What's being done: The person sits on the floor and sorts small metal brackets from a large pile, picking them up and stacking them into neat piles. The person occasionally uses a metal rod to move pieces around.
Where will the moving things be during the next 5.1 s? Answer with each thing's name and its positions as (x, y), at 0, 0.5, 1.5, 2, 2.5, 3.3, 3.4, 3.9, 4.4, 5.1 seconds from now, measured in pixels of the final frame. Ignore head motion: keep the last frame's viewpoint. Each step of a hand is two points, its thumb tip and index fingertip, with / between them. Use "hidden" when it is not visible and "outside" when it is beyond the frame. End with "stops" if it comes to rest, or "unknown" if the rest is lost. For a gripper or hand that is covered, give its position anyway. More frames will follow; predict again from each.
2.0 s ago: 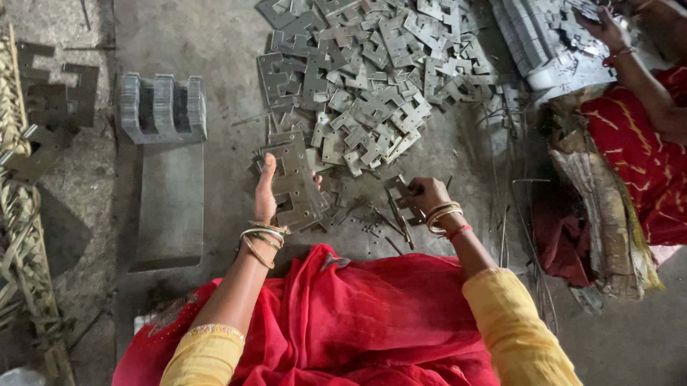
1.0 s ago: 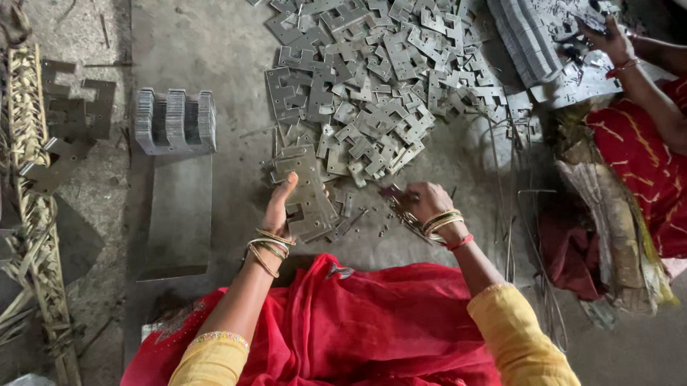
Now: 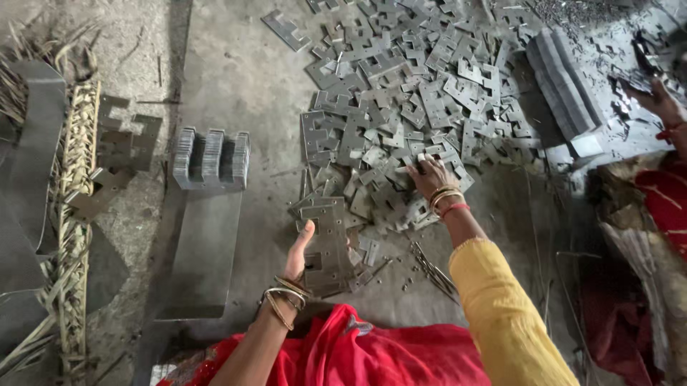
left hand: (308, 222)/(337, 229) (310, 225)/(331, 229) (314, 229)/(326, 229) (296, 225)/(334, 233) (311, 224)/(330, 229) (301, 224)/(322, 226) (298, 225)/(326, 228) (299, 223)/(324, 226) (289, 233)/(316, 227) (285, 243)/(298, 217)
right hand: (409, 169)/(420, 160) (393, 172)/(394, 157) (419, 187)/(413, 178) (427, 210)/(424, 203) (445, 231)/(443, 214) (401, 234)/(377, 228) (374, 243)/(354, 238) (394, 211)/(396, 201) (308, 228)/(305, 194) (330, 209)/(328, 183)

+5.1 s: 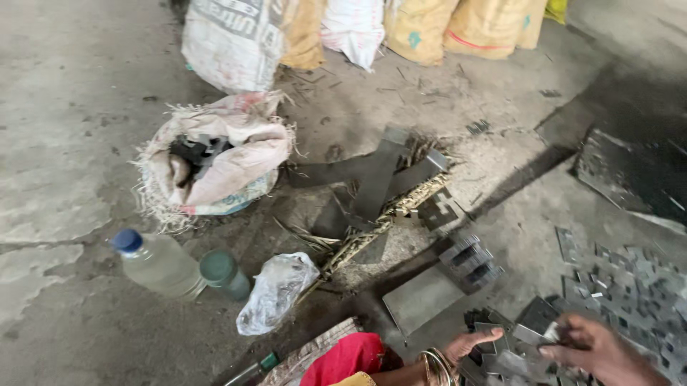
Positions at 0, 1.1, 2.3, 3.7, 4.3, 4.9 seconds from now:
stack of E-shaped metal plates: (510, 359) (480, 323) (436, 309) (412, 287) (423, 286) (456, 268)
left hand: (491, 333)/(503, 332) (469, 290)/(487, 304) (420, 304)/(424, 299) (400, 232)/(410, 237) (430, 252)/(422, 240) (447, 282)/(428, 257)
right hand: (549, 347)/(556, 333) (502, 364)/(503, 358) (441, 335)/(467, 316) (416, 298)/(455, 282) (424, 297)/(442, 276) (471, 304)/(500, 283)

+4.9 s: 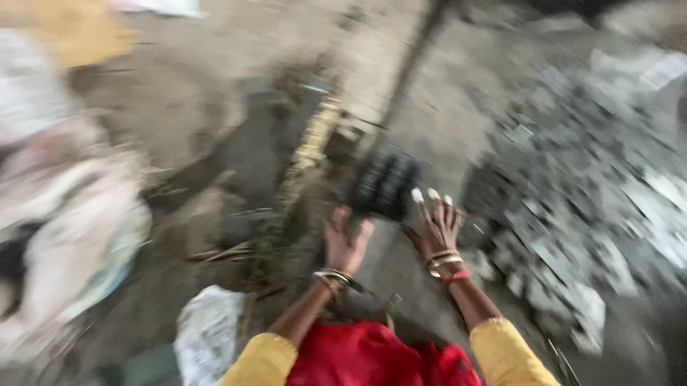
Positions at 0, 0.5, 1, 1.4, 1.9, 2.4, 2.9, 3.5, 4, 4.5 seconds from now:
stack of E-shaped metal plates: hidden hidden hidden (478, 259) (485, 281) (492, 290) stops
left hand: (369, 225)/(344, 207) (446, 222)/(448, 221) (467, 254)/(467, 261) (486, 268)/(485, 278) (485, 265)/(485, 272) (489, 264)/(499, 275) (497, 279)/(496, 274) (497, 283)/(497, 280) (496, 274)/(497, 272) (486, 263)/(496, 277)
right hand: (403, 228)/(419, 196) (568, 312)/(581, 302) (543, 272)/(546, 265) (548, 299)/(559, 295) (579, 310)/(580, 303) (569, 307)/(571, 291) (563, 342)/(594, 348) (545, 320)/(554, 317) (565, 321)/(568, 307) (544, 311)/(557, 291)

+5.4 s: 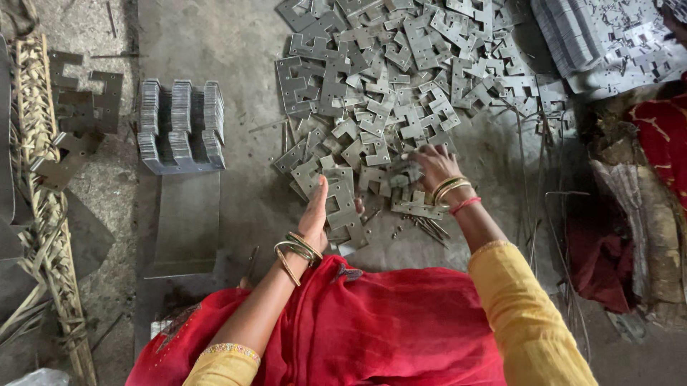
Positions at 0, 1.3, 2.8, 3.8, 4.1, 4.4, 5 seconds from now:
stack of E-shaped metal plates: (340, 204) (336, 213) (331, 209) (324, 203) stops
brownish E-shaped metal plate: hidden hidden (414, 199) (426, 210) (385, 238) (393, 235) (389, 229)
left hand: (320, 184)/(338, 184) (306, 178)/(345, 186) (310, 178)/(338, 190) (292, 173)/(332, 177) stops
right hand: (424, 179)/(407, 156) (409, 202)/(408, 184) (429, 205)/(430, 197) (444, 207)/(439, 197) (393, 237)/(397, 229) (397, 234)/(402, 227) (395, 223)/(398, 219)

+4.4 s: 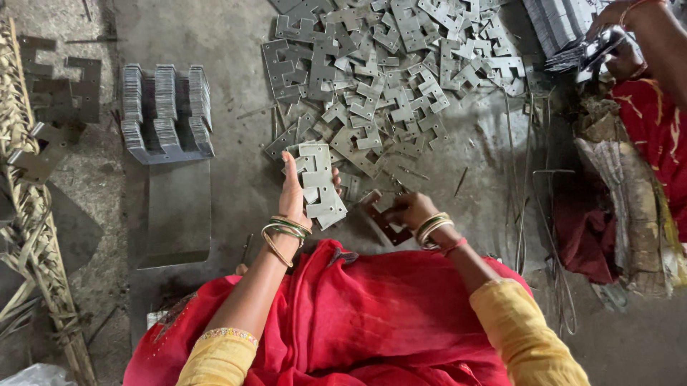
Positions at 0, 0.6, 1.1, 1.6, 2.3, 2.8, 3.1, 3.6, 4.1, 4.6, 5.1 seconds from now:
brownish E-shaped metal plate: (386, 218) (382, 212) (396, 206) (411, 183) (430, 197) (406, 184) (391, 194) (389, 193) (365, 188) (342, 214) (334, 210)
bunch of thin metal rods: hidden hidden (405, 189) (426, 184) (450, 179) (466, 163) (467, 191) stops
left hand: (283, 155)/(324, 159) (280, 155)/(324, 161) (278, 154)/(322, 160) (276, 154)/(321, 160) (278, 153)/(320, 164) (283, 155)/(327, 165) (282, 155)/(326, 165) (288, 156)/(328, 168) (291, 157)/(329, 163) (293, 159)/(326, 170) (306, 161)/(325, 170)
right hand: (391, 216)/(395, 210) (389, 205)/(391, 201) (400, 200)/(403, 199) (419, 183)/(422, 185) (435, 194)/(444, 192) (429, 184)/(443, 187) (438, 177)/(443, 176) (380, 191)/(397, 176) (371, 190)/(375, 183) (329, 222)/(340, 207) (328, 216)/(343, 199)

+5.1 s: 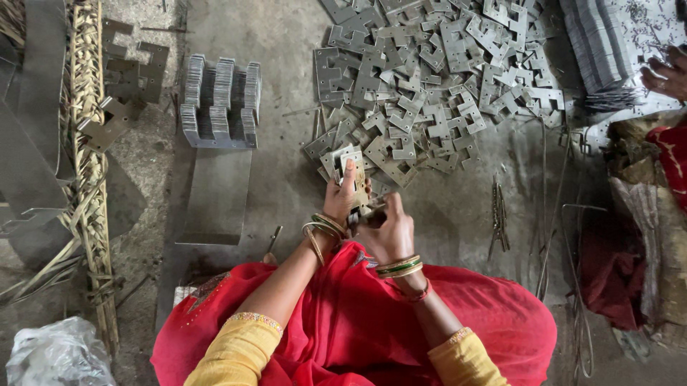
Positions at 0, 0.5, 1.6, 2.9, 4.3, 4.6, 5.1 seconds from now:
E-shaped metal plate: hidden hidden hidden hidden hidden (421, 161) (395, 168)
left hand: (349, 162)/(364, 174) (339, 155)/(364, 175) (327, 151)/(360, 168) (330, 148)/(360, 162) (347, 158)/(351, 167) (335, 151)/(352, 165) (336, 154)/(352, 157)
right hand: (363, 218)/(380, 203) (371, 217)/(390, 209) (473, 197)/(487, 197) (434, 156)/(456, 153) (435, 149)/(447, 141) (419, 164)/(441, 151) (408, 167)/(413, 158)

